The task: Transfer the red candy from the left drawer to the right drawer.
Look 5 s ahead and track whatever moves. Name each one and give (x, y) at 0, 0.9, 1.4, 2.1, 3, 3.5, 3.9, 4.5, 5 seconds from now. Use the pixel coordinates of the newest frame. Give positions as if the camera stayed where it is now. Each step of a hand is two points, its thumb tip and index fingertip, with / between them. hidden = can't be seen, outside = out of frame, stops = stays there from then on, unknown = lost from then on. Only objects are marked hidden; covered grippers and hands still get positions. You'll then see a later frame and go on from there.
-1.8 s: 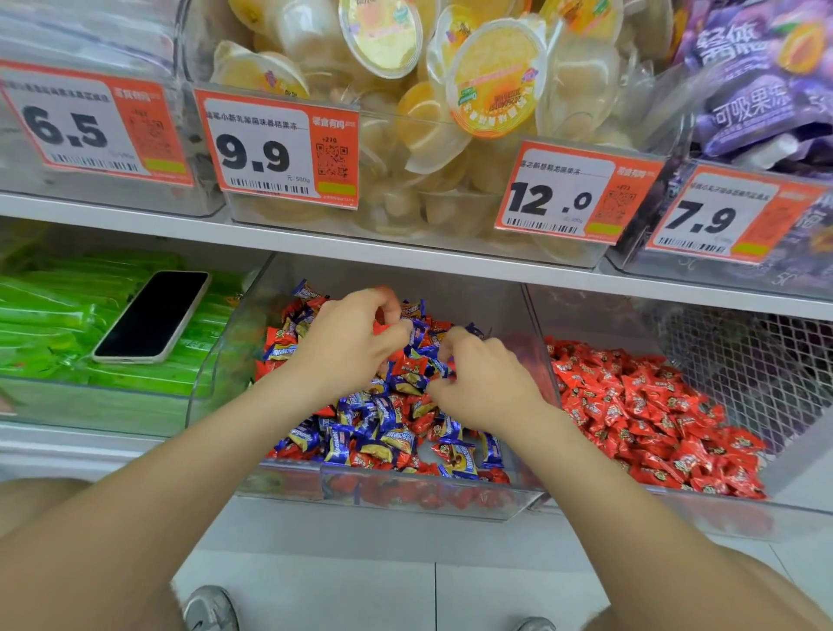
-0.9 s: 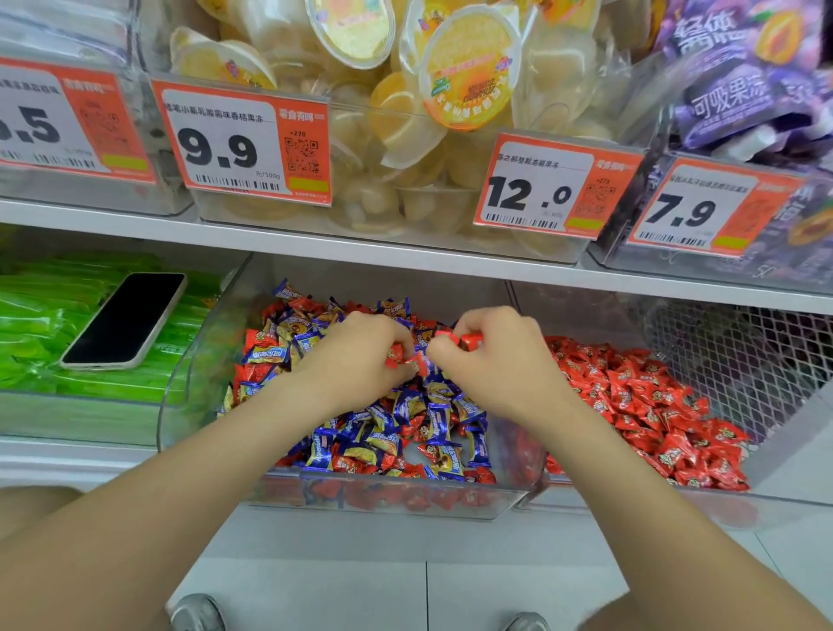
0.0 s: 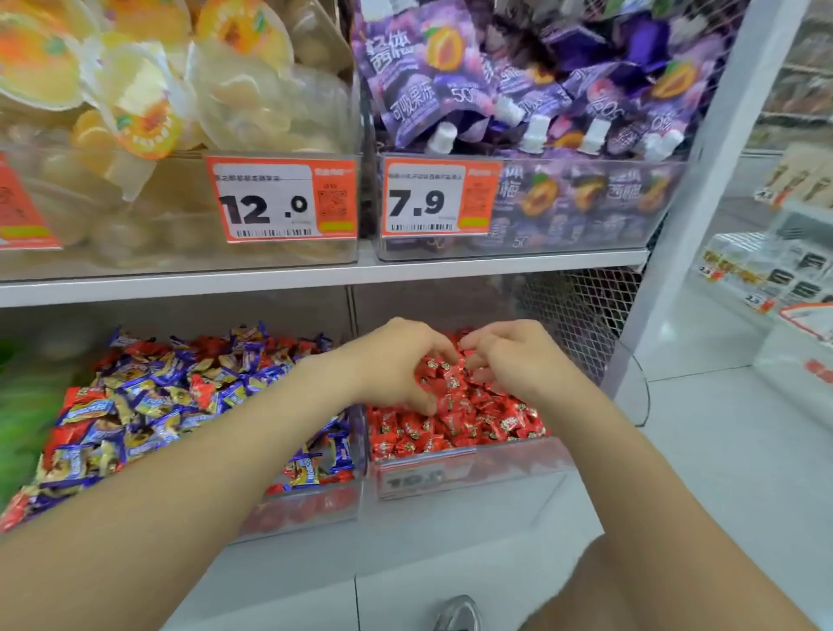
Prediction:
handful of red candies: hidden hidden hidden hidden (184, 467) (219, 476) (204, 459) (177, 429) (152, 401)
handful of red candies: hidden hidden (268, 391) (252, 422) (238, 417) (281, 441) (272, 427) (257, 403) (260, 400)
left hand: (438, 409)/(458, 358) (198, 474)/(181, 445) (206, 419)/(188, 415) (206, 467)/(185, 472) (180, 489)/(179, 481) (216, 487)/(226, 480) (203, 504)/(243, 461) (217, 493)/(225, 474) (197, 407)/(177, 418)
right hand: (477, 343)/(459, 354) (267, 466)/(252, 432) (260, 395)/(277, 413) (260, 423)/(276, 416) (214, 436)/(237, 445) (277, 452)/(288, 460) (266, 483)/(261, 481) (251, 414)/(275, 414) (231, 404)/(238, 430)

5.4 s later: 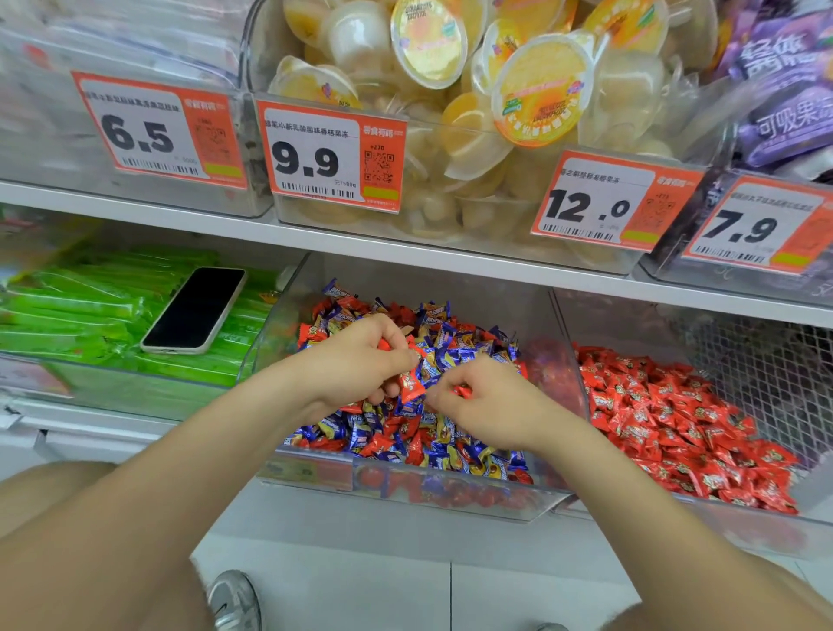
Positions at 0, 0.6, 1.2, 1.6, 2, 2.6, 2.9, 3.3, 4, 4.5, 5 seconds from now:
handful of red candies: (407, 371) (407, 358) (653, 391) hidden hidden hidden hidden hidden hidden hidden hidden
handful of red candies: (462, 390) (455, 379) (683, 396) hidden hidden hidden hidden hidden hidden hidden hidden
left hand: (419, 352)/(406, 357) (407, 341)/(426, 327) (648, 395)/(684, 394) (637, 409)/(701, 435) (555, 371)/(578, 365) (371, 429)/(340, 310) (395, 433)/(380, 339) (397, 386)/(445, 332) (372, 366)/(403, 371) (401, 371)/(385, 358) (389, 353)/(395, 348)
right hand: (431, 392)/(456, 419) (436, 400)/(467, 405) (642, 382)/(653, 410) (701, 386)/(677, 387) (590, 381)/(572, 381) (409, 360)/(391, 326) (418, 366)/(383, 316) (474, 377)/(458, 357) (446, 348)/(451, 360) (464, 340)/(460, 353) (456, 330)/(443, 325)

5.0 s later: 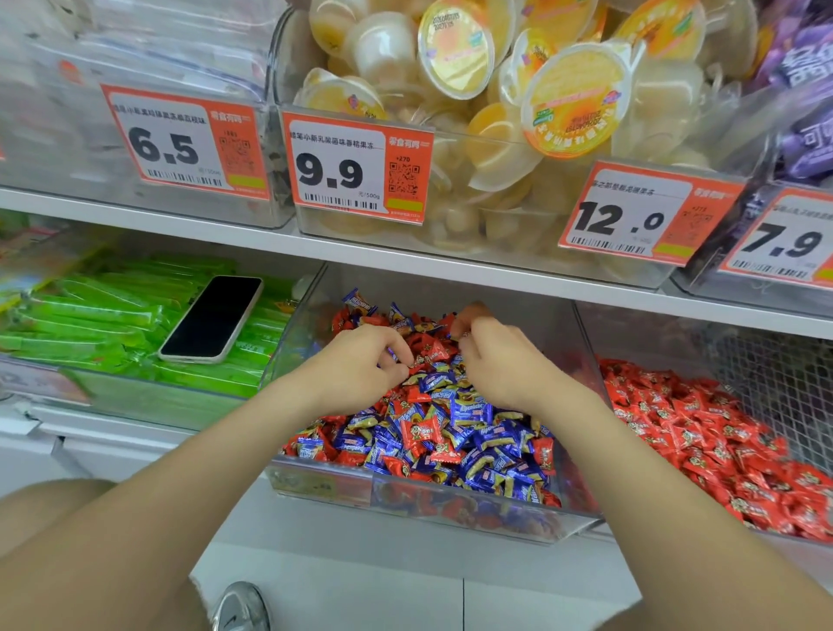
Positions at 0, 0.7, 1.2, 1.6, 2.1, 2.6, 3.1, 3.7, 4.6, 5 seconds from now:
handful of red candies: hidden hidden (403, 373) (401, 380) (398, 390) (395, 368) (374, 395) (358, 418) (556, 389) (707, 430)
handful of red candies: hidden (443, 341) (485, 363) (460, 386) (433, 412) (477, 414) (460, 379) (417, 420) (670, 391) (742, 421)
left hand: (406, 365)/(412, 360) (396, 355)/(395, 372) (386, 373)/(397, 382) (401, 364)/(381, 380) (410, 424)/(418, 395) (408, 383)/(414, 363) (410, 418)/(389, 427) (346, 457)/(343, 444) (588, 390)/(566, 397) (720, 481)/(709, 423)
right hand: (475, 342)/(461, 337) (420, 351)/(429, 356) (468, 344)/(461, 346) (417, 414)/(424, 403) (414, 427)/(428, 430) (450, 441)/(456, 438) (444, 388)/(458, 403) (402, 445)/(405, 455) (651, 399)/(648, 392) (755, 438)/(723, 402)

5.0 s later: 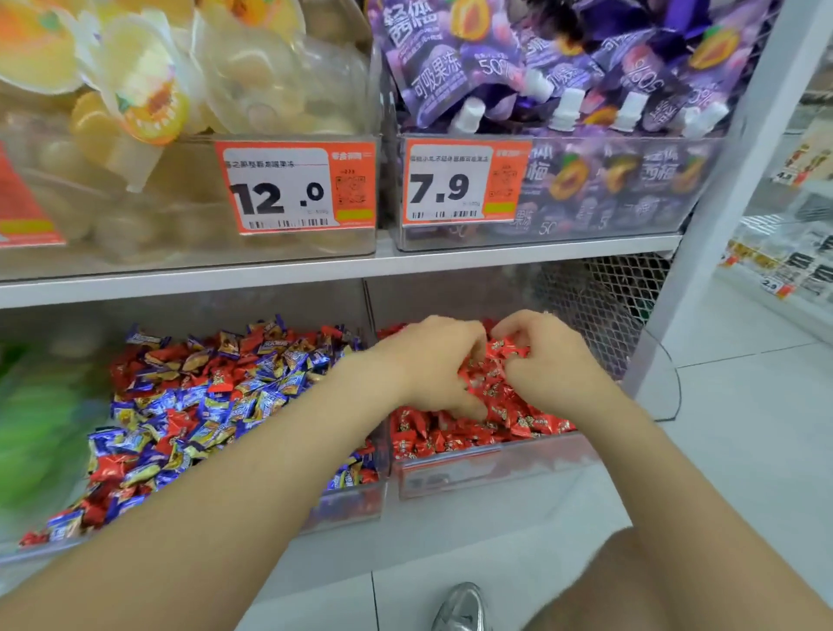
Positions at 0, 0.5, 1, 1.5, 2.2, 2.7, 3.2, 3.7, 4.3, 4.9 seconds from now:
handful of red candies: hidden hidden hidden hidden hidden hidden (172, 402) (177, 405) (197, 395) (204, 382)
handful of red candies: hidden hidden hidden hidden hidden hidden (222, 360) (285, 393) (267, 367) (293, 375)
left hand: (486, 410)/(477, 361) (403, 355)/(409, 361) (243, 429)/(209, 395) (166, 327)/(164, 329) (199, 335)/(219, 354) (143, 405)/(203, 390) (176, 405)/(208, 376) (172, 419)/(205, 414) (231, 402)/(215, 403) (189, 393)/(228, 368)
right hand: (518, 361)/(493, 337) (436, 412)/(432, 365) (290, 382)/(269, 381) (214, 345)/(224, 317) (212, 393)/(217, 380) (252, 402)/(217, 372) (240, 355)/(237, 364) (274, 442)/(274, 413) (270, 337)/(280, 362) (246, 394)/(278, 398)

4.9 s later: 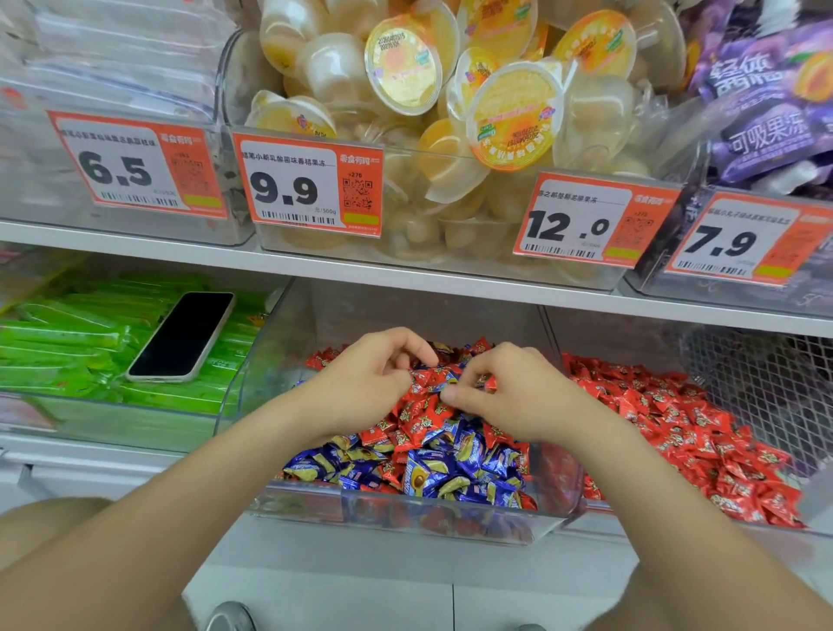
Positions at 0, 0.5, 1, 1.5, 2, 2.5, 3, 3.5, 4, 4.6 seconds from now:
handful of red candies: (411, 371) (405, 399) (390, 388) (382, 383) (375, 381) (372, 424) (388, 428) (411, 434) (579, 405) (652, 403)
handful of red candies: (484, 384) (455, 402) (473, 366) (455, 376) (460, 371) (439, 448) (449, 411) (599, 377) hidden hidden
left hand: (395, 377)/(436, 364) (418, 418)/(435, 388) (408, 397)/(408, 388) (396, 368)/(409, 381) (420, 393)/(397, 403) (383, 447)/(376, 419) (412, 451)/(407, 444) (423, 456)/(413, 452) (604, 398)/(594, 403) (640, 391)/(652, 393)
right hand: (442, 391)/(463, 401) (429, 440)/(441, 399) (463, 373)/(454, 385) (426, 365)/(437, 393) (445, 385)/(450, 396) (416, 473)/(405, 425) (424, 399)/(440, 410) (579, 358)/(596, 380) (673, 388)/(627, 384) (705, 401)/(670, 396)

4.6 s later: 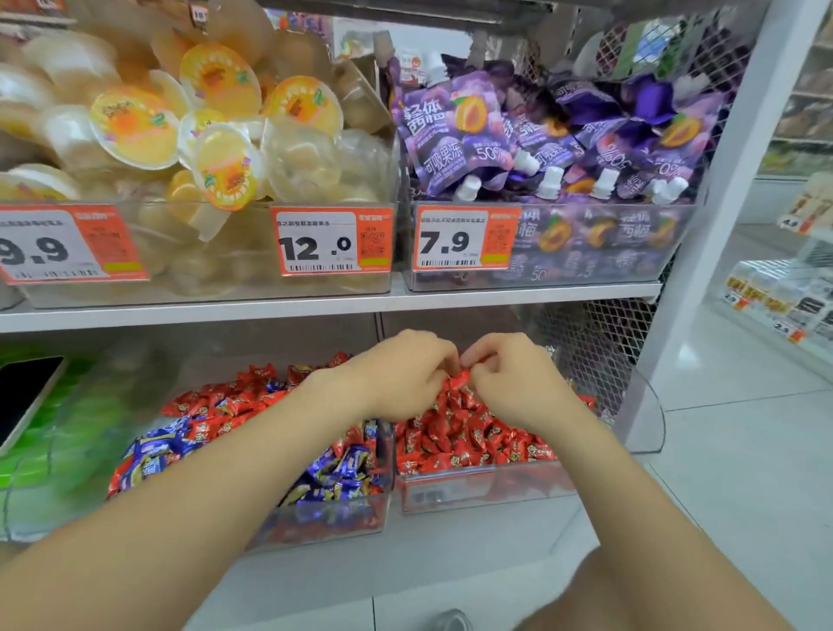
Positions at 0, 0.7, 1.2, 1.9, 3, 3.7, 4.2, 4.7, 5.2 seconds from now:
handful of red candies: hidden hidden hidden hidden (227, 421) (218, 412) (239, 421) (218, 410) (203, 408)
handful of red candies: hidden hidden hidden (272, 403) (259, 411) (264, 398) (294, 386) (275, 412) (257, 421)
left hand: (439, 372)/(456, 371) (274, 496)/(276, 470) (229, 517)/(257, 459) (231, 419)/(213, 433) (233, 439)/(247, 414) (210, 391)/(226, 399) (236, 416)/(257, 415) (209, 406)/(242, 387) (221, 389)/(221, 408)
right hand: (489, 370)/(463, 371) (339, 445)/(321, 425) (301, 419)/(274, 442) (248, 426)/(257, 401) (234, 436)/(244, 414) (259, 373)/(259, 382) (284, 372)/(291, 391) (230, 424)/(259, 418) (217, 443)/(267, 439)

